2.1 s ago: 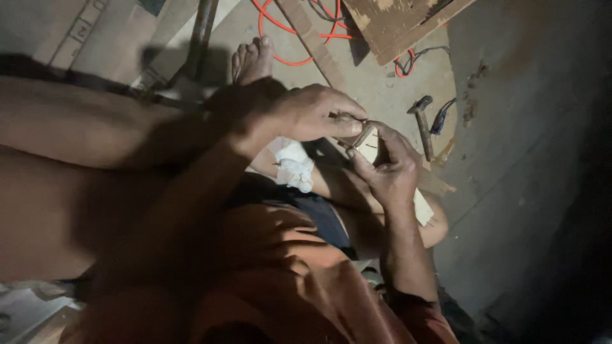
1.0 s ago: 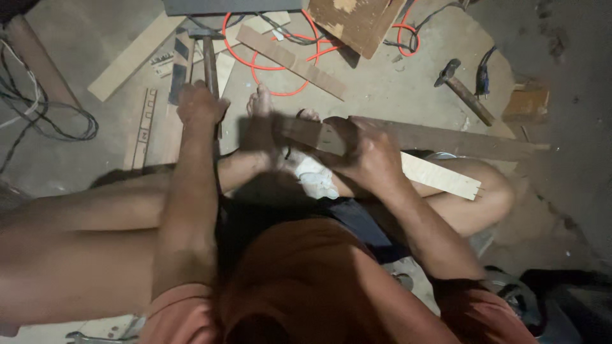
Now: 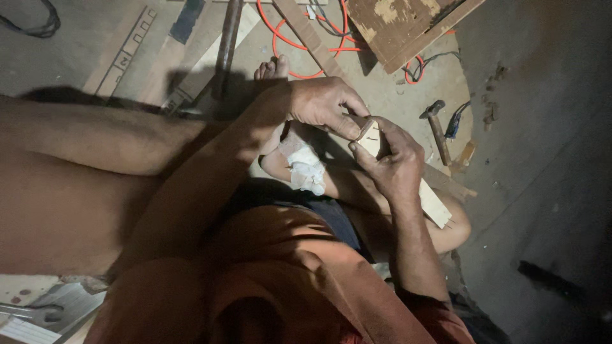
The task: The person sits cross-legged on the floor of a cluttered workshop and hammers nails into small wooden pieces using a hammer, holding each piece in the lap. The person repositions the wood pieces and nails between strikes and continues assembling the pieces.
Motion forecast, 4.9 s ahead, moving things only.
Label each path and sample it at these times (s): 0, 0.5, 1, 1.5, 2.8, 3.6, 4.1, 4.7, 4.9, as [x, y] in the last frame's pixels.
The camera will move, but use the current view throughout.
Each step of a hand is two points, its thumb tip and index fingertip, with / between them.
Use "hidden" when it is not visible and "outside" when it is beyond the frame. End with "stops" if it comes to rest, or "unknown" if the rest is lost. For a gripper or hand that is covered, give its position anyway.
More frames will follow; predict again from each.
large wooden-handled hammer: [229, 40] [229, 40] [229, 40] [229, 40] [229, 40] [241, 20] [258, 123] [259, 140] [254, 135]
long pale plywood strip with nails: [407, 177] [407, 177] [406, 177] [406, 178] [406, 181] [391, 179] stops
short brown plywood strip with black marking: [346, 129] [345, 129] [345, 130] [345, 130] [321, 121] hidden hidden hidden hidden
left hand: [353, 137]/[363, 126] [353, 139]/[365, 128] [353, 140]/[365, 126] [353, 142]/[365, 127] [312, 69]/[306, 49] [233, 91]/[231, 72] [232, 198]/[233, 176] [243, 205]/[239, 179] [229, 205]/[228, 179]
right hand: [355, 146]/[371, 119] [355, 148]/[371, 121] [356, 148]/[371, 121] [354, 149]/[369, 122] [342, 153]/[358, 123] [319, 141]/[334, 111] [320, 142]/[344, 107] [318, 140]/[343, 109] [316, 141]/[339, 111]

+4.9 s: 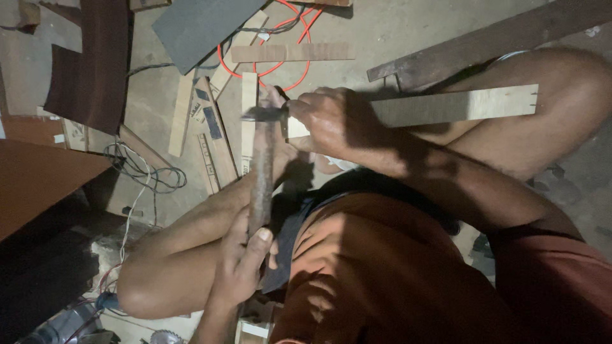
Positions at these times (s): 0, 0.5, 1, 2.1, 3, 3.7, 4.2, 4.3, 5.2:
large wooden-handled hammer: [261, 172] [258, 191] [251, 181] [219, 246] [257, 181] [311, 73] [284, 87] [266, 103] [253, 204]
long pale plywood strip with nails: [413, 110] [414, 111] [411, 111] [409, 112] [409, 113] [397, 109] [397, 113] [396, 115] [406, 106]
left hand: [262, 232]/[266, 211] [259, 255]/[251, 228] [277, 217]/[278, 183] [274, 218]/[267, 195] [258, 233]/[254, 207] [335, 141]/[303, 120] [310, 157]/[275, 140] [292, 171]/[256, 146] [254, 275]/[228, 231]
right hand: [299, 144]/[293, 110] [302, 146]/[296, 103] [297, 146]/[289, 106] [301, 146]/[292, 112] [296, 144]/[293, 110] [329, 121]/[322, 89] [324, 125]/[314, 95] [312, 131]/[303, 101] [295, 132]/[293, 103]

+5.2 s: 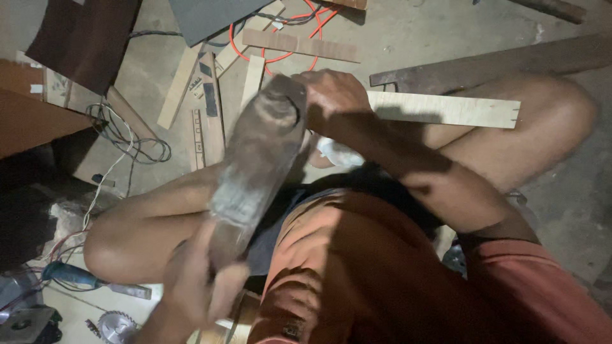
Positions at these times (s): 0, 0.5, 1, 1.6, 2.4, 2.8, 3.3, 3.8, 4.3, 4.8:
large wooden-handled hammer: [251, 172] [246, 148] [255, 153] [213, 152] [199, 149] [230, 157] [239, 169] [222, 135] [238, 117] [230, 117]
long pale plywood strip with nails: [406, 107] [404, 108] [404, 109] [402, 108] [405, 109] [403, 109] [403, 110] [402, 110] [423, 88] [439, 57]
short brown plywood strip with black marking: hidden hidden hidden hidden hidden hidden hidden hidden [300, 95] [309, 80]
left hand: [242, 241]/[221, 195] [228, 229]/[211, 193] [234, 217]/[221, 180] [217, 231]/[207, 190] [254, 210]/[265, 162] [224, 233]/[207, 200] [237, 209]/[220, 178] [221, 191]/[207, 164] [248, 102]/[244, 91] [290, 105]/[281, 67]
right hand: [297, 116]/[300, 88] [292, 117]/[290, 86] [292, 120]/[292, 86] [292, 119]/[294, 93] [294, 121]/[293, 92] [294, 122]/[294, 88] [295, 121]/[294, 86] [294, 122]/[297, 90] [344, 100]/[337, 62] [407, 75]/[394, 27]

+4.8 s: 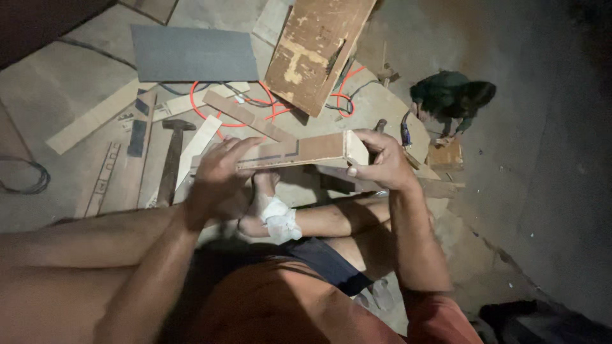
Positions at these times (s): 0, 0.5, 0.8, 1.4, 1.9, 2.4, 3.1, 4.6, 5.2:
long pale plywood strip with nails: [373, 167] [364, 166] [361, 171] [316, 181] [282, 154] [312, 137] [337, 140] [312, 111] [311, 113]
short brown plywood strip with black marking: [277, 154] [270, 153] [285, 117] hidden hidden hidden hidden [366, 127] [366, 129]
left hand: [253, 169]/[259, 136] [236, 164]/[248, 139] [237, 152]/[226, 123] [253, 224]/[255, 208] [209, 178]/[205, 161] [224, 138]/[213, 128] [272, 164]/[280, 126] [240, 116]/[240, 110] [240, 116]/[239, 110]
right hand: [351, 172]/[346, 139] [346, 170]/[342, 137] [353, 148]/[349, 125] [362, 150]/[363, 137] [337, 134]/[338, 122] [359, 141]/[361, 128] [390, 142]/[387, 131] [361, 142]/[359, 135] [369, 141]/[367, 134]

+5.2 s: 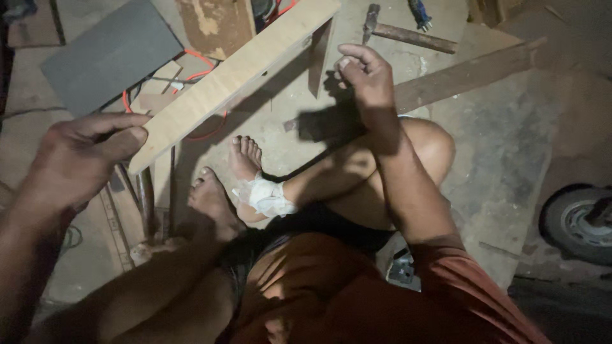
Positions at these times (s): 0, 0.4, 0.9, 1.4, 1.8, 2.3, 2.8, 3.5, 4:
long pale plywood strip with nails: [234, 76] [262, 79] [266, 88] [260, 91] [256, 85] [257, 90] [261, 101] [264, 97] [243, 109]
short brown plywood strip with black marking: [320, 55] [327, 62] [309, 89] [318, 83] [301, 86] [305, 89] [307, 97] [303, 95] [271, 117]
short plain brown plywood strip: [158, 103] [158, 103] [158, 103] [158, 103] [201, 149] [164, 171] [158, 177] [129, 192] [102, 207]
left hand: [140, 136]/[143, 125] [167, 129]/[167, 112] [177, 123]/[176, 110] [169, 132]/[171, 120] [174, 127]/[175, 115] [168, 132]/[168, 123] [172, 141]/[172, 131] [185, 135]/[183, 128] [178, 166]/[170, 105]
right hand: [343, 63]/[340, 51] [325, 91]/[319, 79] [280, 117]/[280, 113] [255, 113]/[253, 99] [233, 142]/[235, 121] [199, 167]/[195, 151] [190, 166]/[185, 149] [211, 177]/[178, 151] [204, 157]/[170, 122]

